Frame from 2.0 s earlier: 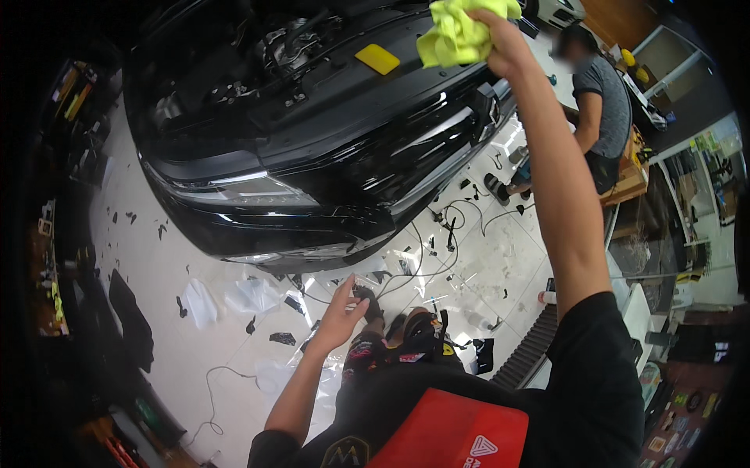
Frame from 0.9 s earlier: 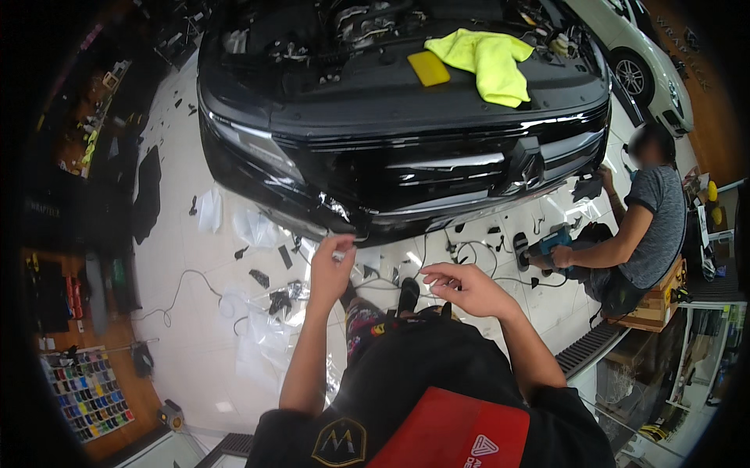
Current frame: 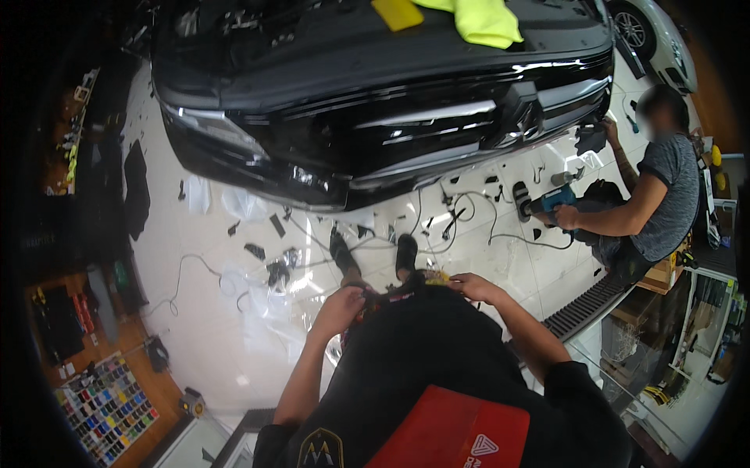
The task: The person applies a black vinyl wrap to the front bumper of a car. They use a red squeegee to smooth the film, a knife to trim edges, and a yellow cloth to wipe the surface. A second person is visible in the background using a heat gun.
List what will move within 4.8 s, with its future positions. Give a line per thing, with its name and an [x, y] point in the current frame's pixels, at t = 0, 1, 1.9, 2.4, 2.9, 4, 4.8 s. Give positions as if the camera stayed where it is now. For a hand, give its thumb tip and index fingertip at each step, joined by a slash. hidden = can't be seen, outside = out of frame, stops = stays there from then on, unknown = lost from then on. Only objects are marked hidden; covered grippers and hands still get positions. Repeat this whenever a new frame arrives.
yellow microfiber cloth: [480, 18] outside hidden hidden hidden [412, 41] [412, 41]
utility knife with blue end: hidden hidden [414, 282] [406, 287] [401, 306] [443, 183] [414, 177]
left hand: [362, 299]/[359, 289] [321, 312]/[321, 308] [252, 284]/[255, 275] [298, 297]/[291, 259] [301, 300]/[288, 275] [305, 144]/[305, 142] [312, 152]/[318, 143]

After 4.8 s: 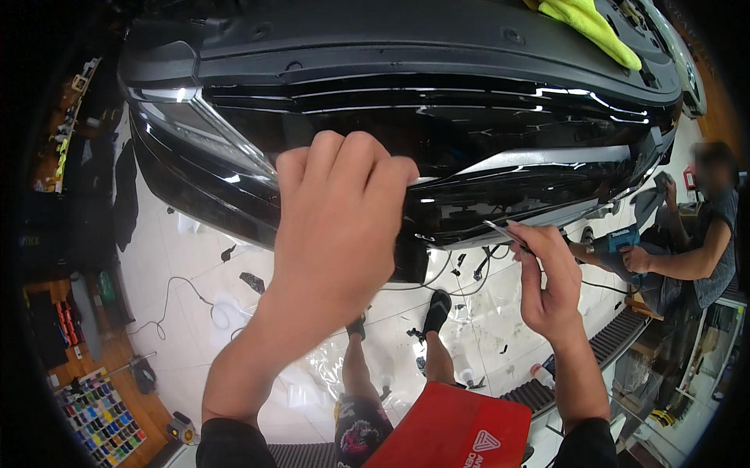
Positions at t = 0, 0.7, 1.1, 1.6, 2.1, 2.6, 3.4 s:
utility knife with blue end: [509, 234] [468, 247] [492, 234] [451, 200] [450, 200] [420, 247] [426, 195]
left hand: [383, 195]/[402, 178] [390, 192]/[398, 192] [393, 181]/[404, 175] [375, 180]/[393, 174] [367, 176]/[379, 170] [341, 211]/[361, 202] [336, 174]/[354, 174]
right hand: [527, 253]/[514, 226] [510, 264]/[493, 244] [508, 245]/[515, 219] [485, 218]/[484, 192] [464, 233]/[463, 209] [460, 263]/[456, 239] [452, 230]/[454, 205]

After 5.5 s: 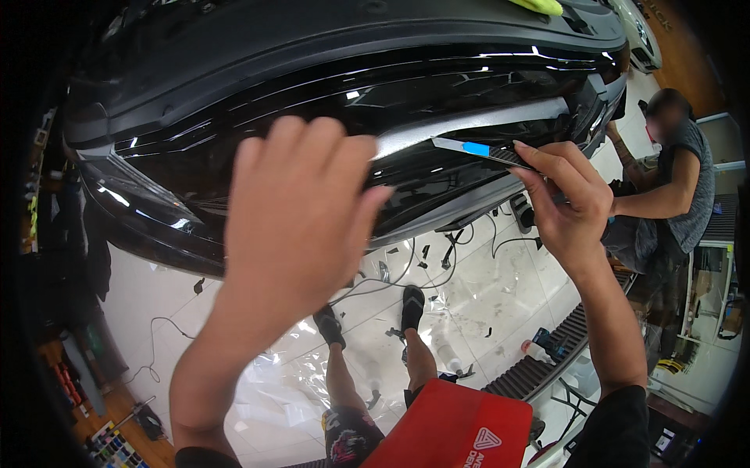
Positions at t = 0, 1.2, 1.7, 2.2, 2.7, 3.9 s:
utility knife with blue end: [485, 152] [520, 185] [512, 217] [472, 259] [441, 290] [377, 343]
strip of excess black vinyl: hidden [325, 166] [190, 172] [173, 152] [169, 135] hidden
left hand: [368, 185]/[366, 159] [298, 141]/[298, 143] [139, 138]/[141, 144] [120, 80]/[121, 88] unknown
right hand: [518, 173]/[520, 147] [517, 224]/[520, 190] [512, 248]/[511, 220] [477, 284]/[470, 262] [449, 307]/[438, 293] [391, 355]/[387, 332]

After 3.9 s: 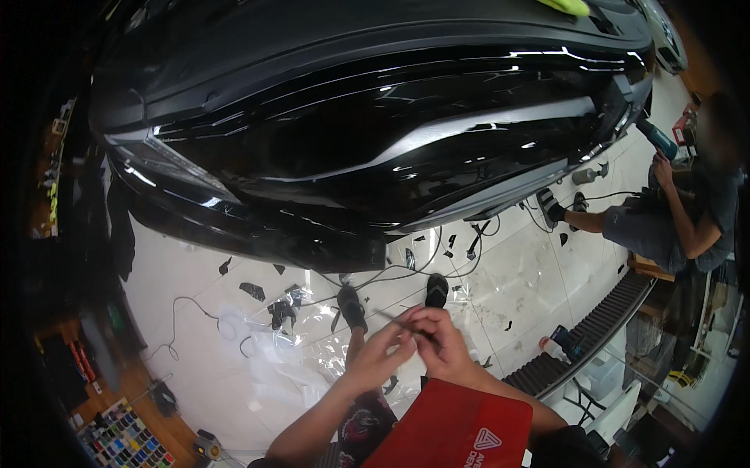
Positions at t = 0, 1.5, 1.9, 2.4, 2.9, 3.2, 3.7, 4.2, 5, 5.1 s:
utility knife with blue end: [404, 326] [498, 243] [510, 271] [491, 189] [542, 147] [552, 132] [528, 129] [406, 154] [380, 168] [395, 164]
red squeegee: [459, 427] [508, 209] [512, 226] [505, 188] [584, 162] [592, 163] [556, 222] [497, 201] [457, 207] [431, 213]
left hand: [415, 332]/[423, 312] [474, 201]/[488, 175] [473, 228]/[492, 192] [489, 164]/[488, 143] [535, 146]/[539, 129] [549, 133]/[547, 122] [528, 139]/[521, 119] [403, 163]/[407, 139] [336, 177]/[352, 159] [340, 173]/[353, 157]
right hand: [417, 340]/[415, 317] [503, 222]/[501, 197] [501, 225]/[503, 202] [512, 201]/[510, 175] [556, 163]/[559, 153] [555, 168]/[560, 154] [544, 234]/[557, 206] [500, 216]/[494, 189] [467, 215]/[451, 189] [438, 219]/[424, 193]

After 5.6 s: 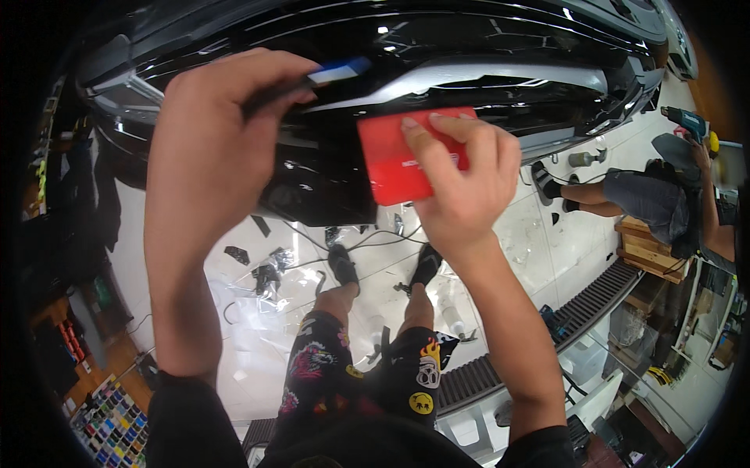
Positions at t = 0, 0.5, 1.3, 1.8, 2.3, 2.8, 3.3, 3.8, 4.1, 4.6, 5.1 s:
utility knife with blue end: [311, 82] [155, 190] [149, 353] [315, 263] [363, 168] [358, 174] [370, 185] [391, 212] [372, 207] [509, 323] [542, 299]
red squeegee: [416, 156] [411, 169] [469, 141] [464, 239] outside outside outside [462, 466] outside [494, 466] [494, 466]
left hand: [284, 88]/[311, 71] [185, 174]/[195, 159] [164, 343]/[171, 330] [359, 263]/[373, 257] [393, 163]/[353, 182] [394, 160]/[341, 169] [394, 175]/[359, 166] [388, 181]/[388, 171] [376, 203]/[371, 198] [524, 317]/[540, 306] [413, 180]/[328, 152]
right hand: [419, 157]/[410, 127] [382, 176]/[374, 132] [486, 168]/[488, 147] [475, 253]/[475, 233] unknown

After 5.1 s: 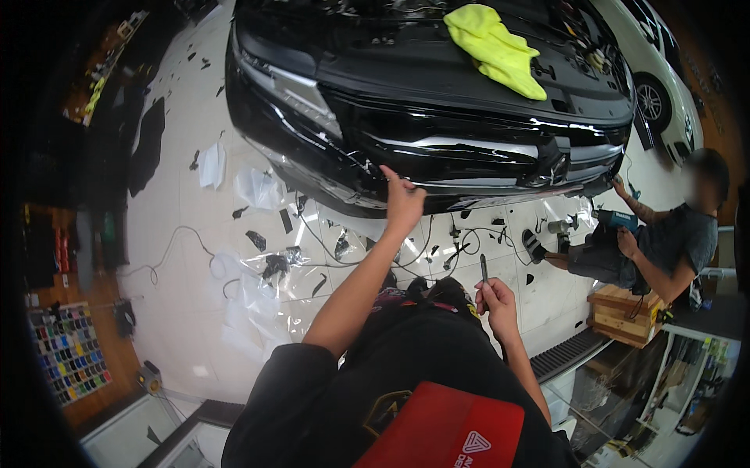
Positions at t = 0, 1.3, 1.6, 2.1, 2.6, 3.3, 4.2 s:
utility knife with blue end: [484, 274] [485, 280] [490, 266] [543, 261] [556, 263] [542, 252] [547, 232]
left hand: [421, 192]/[380, 166] [419, 192]/[390, 157] [455, 232]/[455, 213] [504, 189]/[503, 176] [524, 164]/[525, 152] [523, 163]/[525, 159] [555, 221]/[551, 217]
right hand: [484, 286]/[476, 288] [485, 295]/[476, 294] [490, 282]/[481, 279] [542, 274]/[535, 271] [557, 273]/[551, 272] [545, 263]/[539, 263] [547, 249]/[537, 240]

